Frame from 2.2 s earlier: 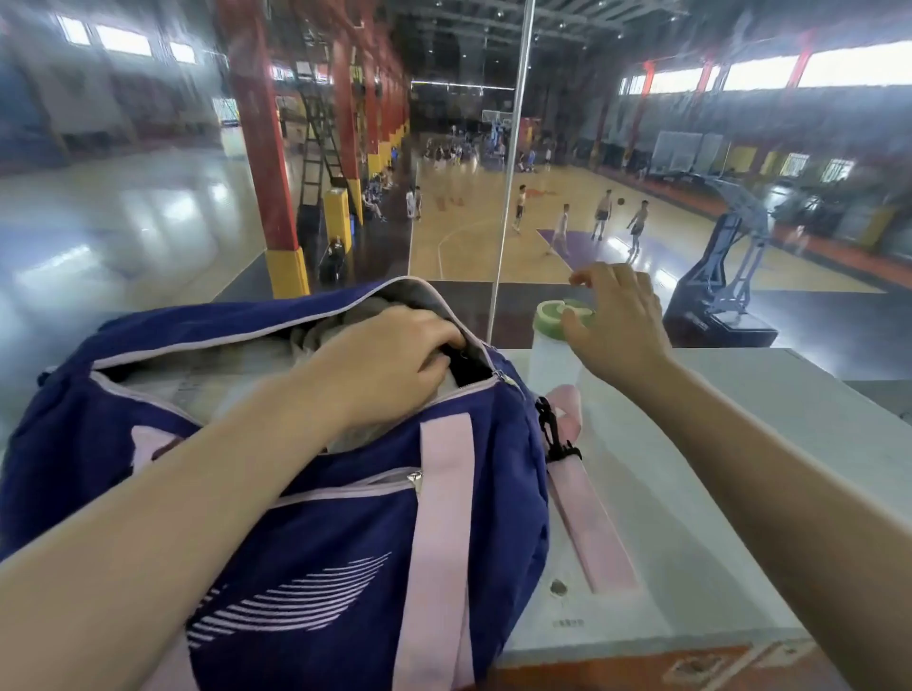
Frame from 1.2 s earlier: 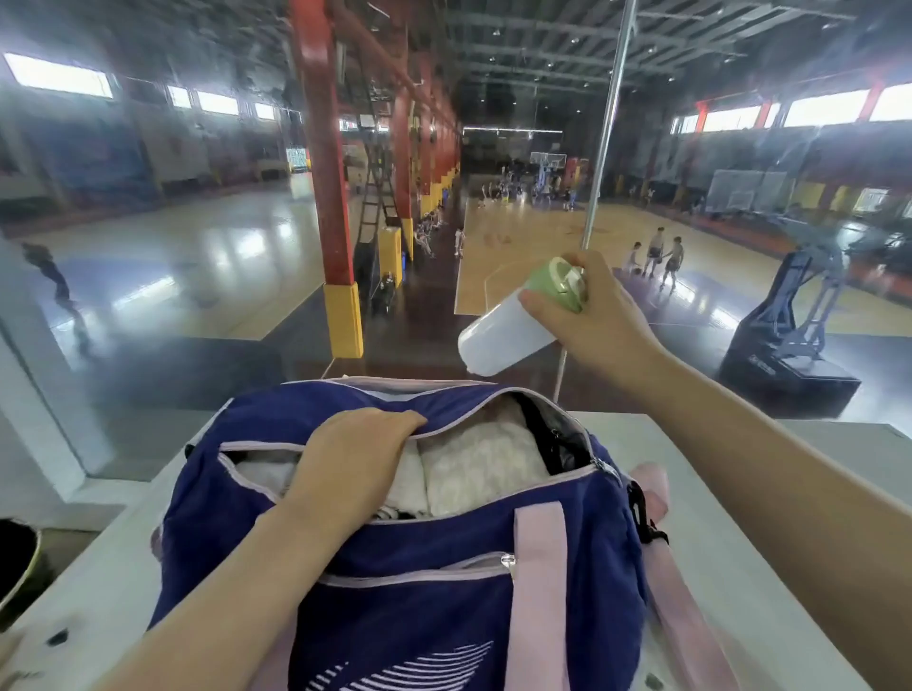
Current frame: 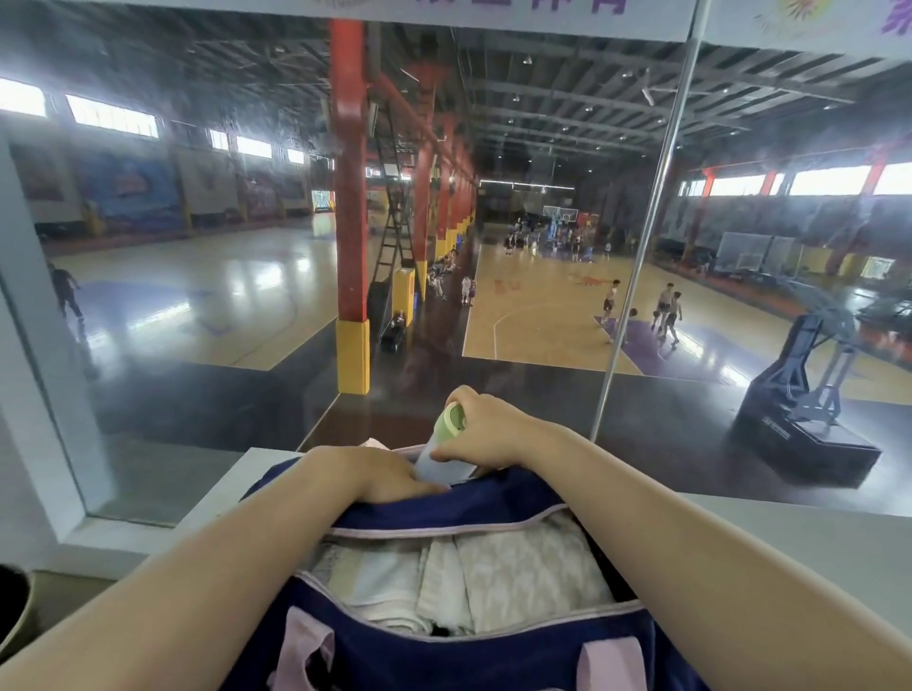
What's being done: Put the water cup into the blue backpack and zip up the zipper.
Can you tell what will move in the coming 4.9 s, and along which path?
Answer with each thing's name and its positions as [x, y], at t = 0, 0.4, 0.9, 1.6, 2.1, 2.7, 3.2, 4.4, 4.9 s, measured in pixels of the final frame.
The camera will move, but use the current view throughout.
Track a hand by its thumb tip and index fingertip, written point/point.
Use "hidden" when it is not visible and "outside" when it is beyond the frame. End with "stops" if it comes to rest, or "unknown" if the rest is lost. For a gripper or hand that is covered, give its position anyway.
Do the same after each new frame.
blue duffel bag with pink straps: [456, 598] [448, 603] [443, 604] [463, 588] [450, 585] [433, 596] [442, 596] [434, 605] [413, 598]
translucent water cup with green lid: [443, 450] [438, 443] [441, 459] [457, 454] [447, 478] [430, 460] hidden hidden hidden
left hand: [458, 487]/[431, 493] [434, 482]/[406, 487] [402, 426]/[398, 444] [430, 418]/[424, 435] [422, 402]/[427, 408] [409, 434]/[412, 434] [436, 442]/[436, 454] [559, 455]/[566, 464] [645, 549]/[625, 533]
right hand: [432, 449]/[448, 409] [428, 452]/[428, 419] [436, 477]/[410, 445] [428, 432]/[439, 437] [411, 451]/[432, 456] [405, 486]/[412, 461] [428, 463]/[420, 443] [615, 512]/[605, 520] [652, 539]/[645, 556]

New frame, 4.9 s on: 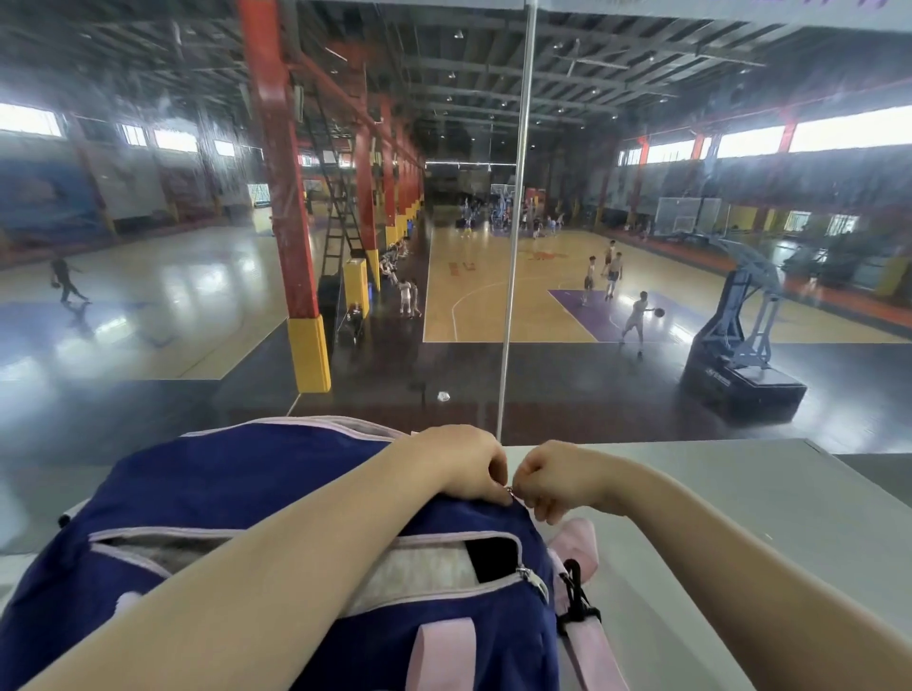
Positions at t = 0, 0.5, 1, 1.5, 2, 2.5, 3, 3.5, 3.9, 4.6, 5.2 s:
blue duffel bag with pink straps: [292, 577] [286, 579] [300, 580] [329, 591] [302, 617] [280, 684] [279, 655] [277, 654] [277, 654] [307, 657] [301, 659]
left hand: [513, 498]/[502, 486] [506, 472]/[485, 484] [423, 405]/[413, 418] [269, 389]/[275, 394] [173, 421]/[147, 412] [387, 552]/[396, 556] [455, 545]/[444, 532] [446, 517]/[443, 514] [408, 497]/[415, 494] [158, 500]/[136, 548] [149, 525]/[125, 532]
right hand: [522, 489]/[520, 505] [519, 494]/[507, 499] [516, 486]/[530, 503] [414, 432]/[418, 441] [449, 440]/[444, 431] [475, 559]/[487, 530] [524, 535]/[502, 540] [465, 549]/[459, 545] [475, 515]/[482, 539] [323, 482]/[323, 467] [337, 511]/[361, 489]

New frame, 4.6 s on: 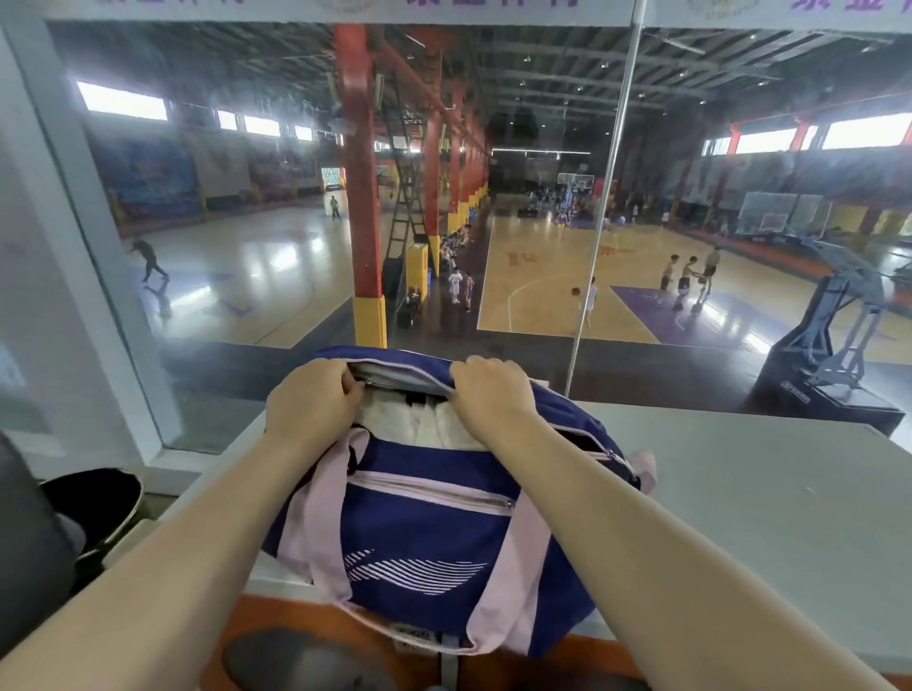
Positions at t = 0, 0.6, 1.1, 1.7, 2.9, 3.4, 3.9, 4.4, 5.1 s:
blue duffel bag with pink straps: [445, 492] [440, 493] [434, 484] [423, 486] [420, 483] [415, 488] [433, 489] stops
left hand: [352, 380]/[344, 405] [346, 396]/[334, 397] [535, 432]/[537, 430] [609, 484]/[598, 473] [535, 430]/[529, 445] [460, 412]/[454, 429] [342, 393]/[343, 406] [332, 389]/[323, 400] [269, 438]/[290, 403]
right hand: [459, 381]/[455, 374] [468, 400]/[480, 393] [631, 438]/[619, 437] [607, 467]/[615, 484] [579, 461]/[597, 474] [505, 435]/[500, 441] [524, 439]/[534, 445] [411, 405]/[410, 407] [489, 451]/[453, 455]

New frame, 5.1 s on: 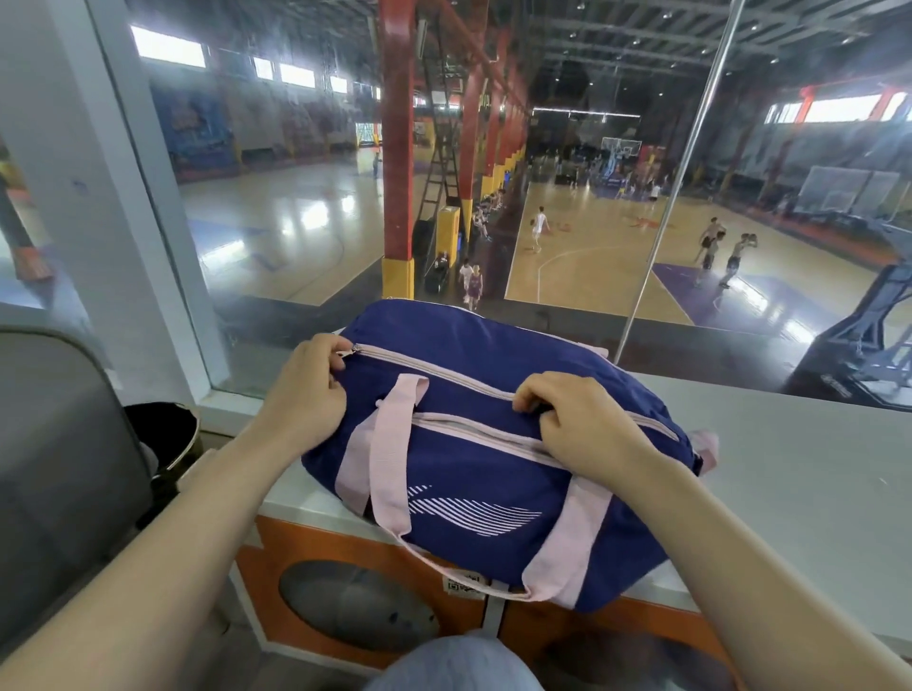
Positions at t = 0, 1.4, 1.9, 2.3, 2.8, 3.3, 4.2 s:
blue duffel bag with pink straps: [492, 445] [487, 443] [486, 440] [490, 441] [488, 443] [487, 441] [514, 425]
left hand: [328, 381]/[348, 348] [508, 339]/[504, 331] [511, 339]/[502, 316] [578, 466]/[557, 462] [565, 460]/[551, 460] [481, 423]/[472, 436] [432, 386]/[415, 407]
right hand: [552, 411]/[515, 411] [557, 484]/[541, 447] [621, 378]/[616, 366] [582, 434]/[572, 407] [555, 472]/[573, 411] [549, 448]/[576, 426] [606, 413]/[631, 419]

